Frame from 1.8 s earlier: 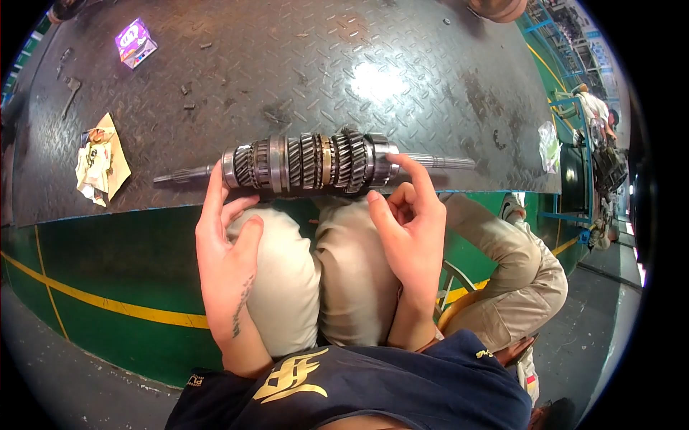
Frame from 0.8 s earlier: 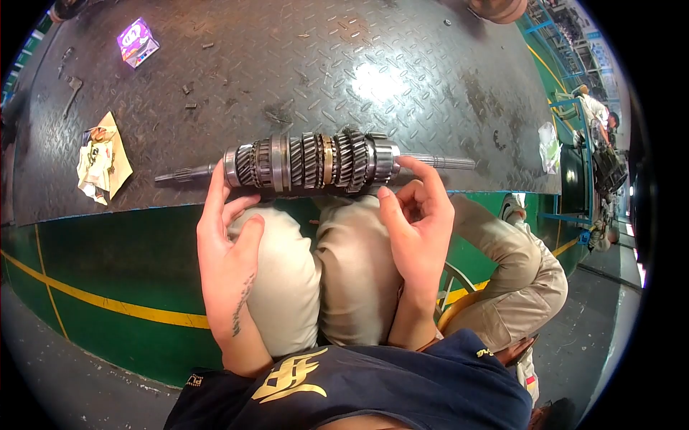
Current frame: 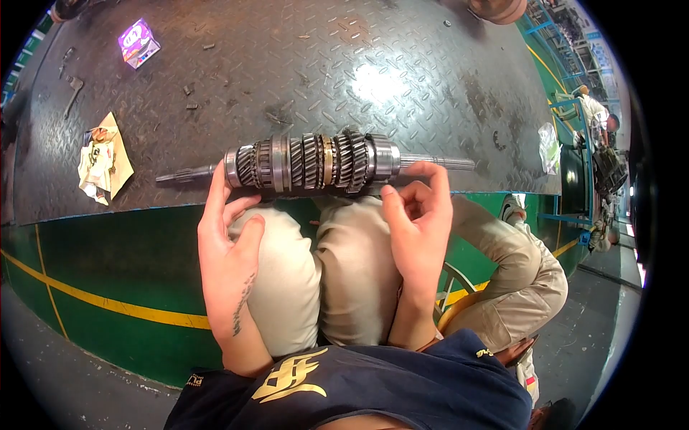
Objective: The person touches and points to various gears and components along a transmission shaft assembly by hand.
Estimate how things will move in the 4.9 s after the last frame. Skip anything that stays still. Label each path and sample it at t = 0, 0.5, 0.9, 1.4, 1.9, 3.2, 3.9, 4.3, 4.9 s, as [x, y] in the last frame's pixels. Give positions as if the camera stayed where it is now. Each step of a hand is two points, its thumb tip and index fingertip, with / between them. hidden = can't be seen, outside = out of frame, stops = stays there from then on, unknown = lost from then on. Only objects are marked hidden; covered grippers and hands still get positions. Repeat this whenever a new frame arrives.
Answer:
right hand: [384, 192]/[402, 169] [379, 195]/[390, 162] [390, 190]/[393, 171] [381, 197]/[383, 192] [381, 193]/[393, 165] [375, 199]/[386, 180] [379, 193]/[395, 189] [365, 208]/[373, 208] [391, 187]/[394, 203]

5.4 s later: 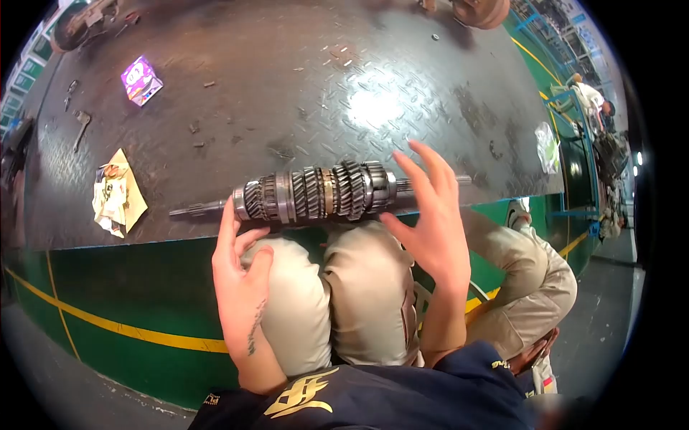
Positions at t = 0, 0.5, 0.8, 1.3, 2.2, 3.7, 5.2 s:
splined steel synchronizer hub: [377, 186] [394, 188] [380, 189] stops
right hand: [393, 216]/[400, 162] [394, 212]/[389, 162] [381, 215]/[375, 161] [400, 202]/[402, 155] [353, 255]/[370, 193] [367, 218]/[390, 177] [367, 221]/[390, 181]

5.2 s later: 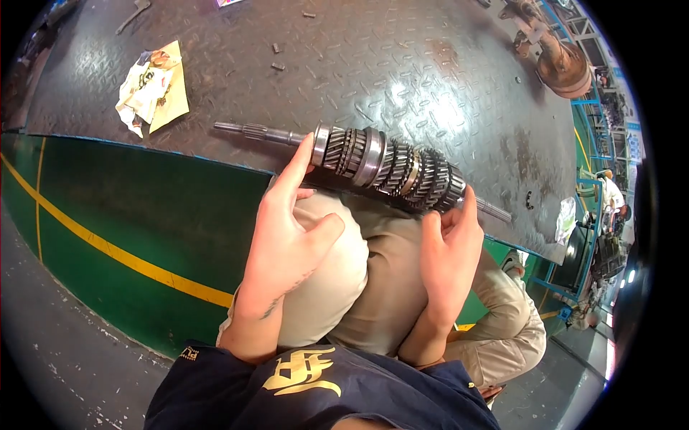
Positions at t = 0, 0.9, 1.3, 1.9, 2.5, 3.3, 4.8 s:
right hand: [436, 216]/[463, 188] [442, 212]/[469, 188] [546, 295]/[602, 231] unknown

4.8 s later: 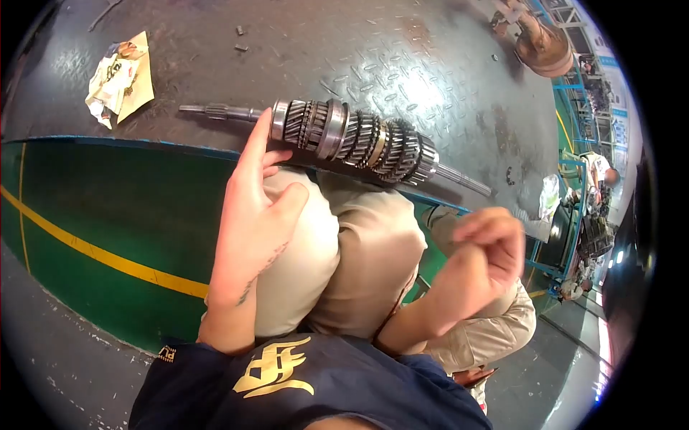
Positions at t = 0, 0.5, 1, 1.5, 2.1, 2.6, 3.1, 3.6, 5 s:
right hand: [470, 239]/[482, 243] [423, 202]/[430, 168] [413, 200]/[442, 164] [411, 204]/[440, 164] [411, 203]/[438, 163] [410, 202]/[444, 160] [410, 203]/[443, 158] [408, 201]/[440, 157] [421, 200]/[438, 161]

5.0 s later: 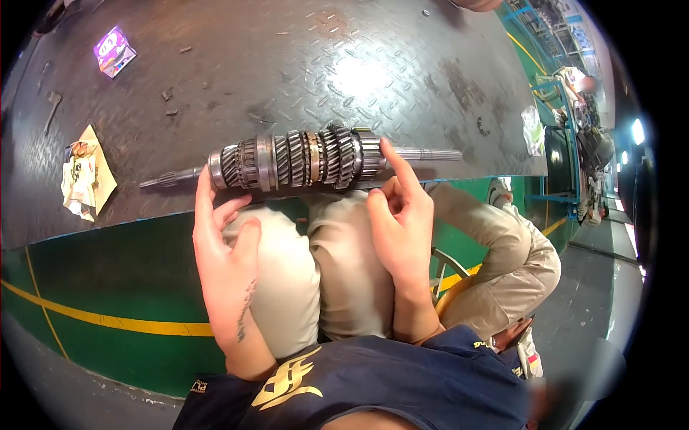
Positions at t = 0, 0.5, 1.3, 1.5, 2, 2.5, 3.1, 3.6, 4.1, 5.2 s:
smooth steel bearing ring: [383, 154] [383, 155] [382, 155] [385, 155] [396, 156] [386, 155] [413, 153] [388, 156] stops
right hand: [378, 195]/[383, 150] [384, 184]/[397, 156] [392, 175]/[406, 170] [388, 180]/[402, 150] [398, 179]/[401, 139] [388, 179]/[402, 151] [412, 166]/[424, 157] [392, 176]/[405, 160] [402, 166]/[412, 153] [380, 175]/[391, 145]

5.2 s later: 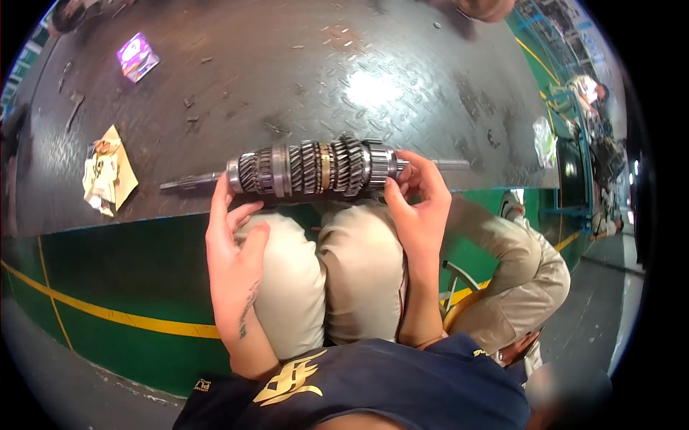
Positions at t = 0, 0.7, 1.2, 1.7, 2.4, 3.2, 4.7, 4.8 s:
right hand: [388, 184]/[399, 156] [392, 192]/[392, 148] [400, 191]/[404, 147] [398, 191]/[406, 146] [393, 185]/[402, 145] [387, 191]/[394, 143] [392, 191]/[395, 155] [395, 193]/[396, 156]

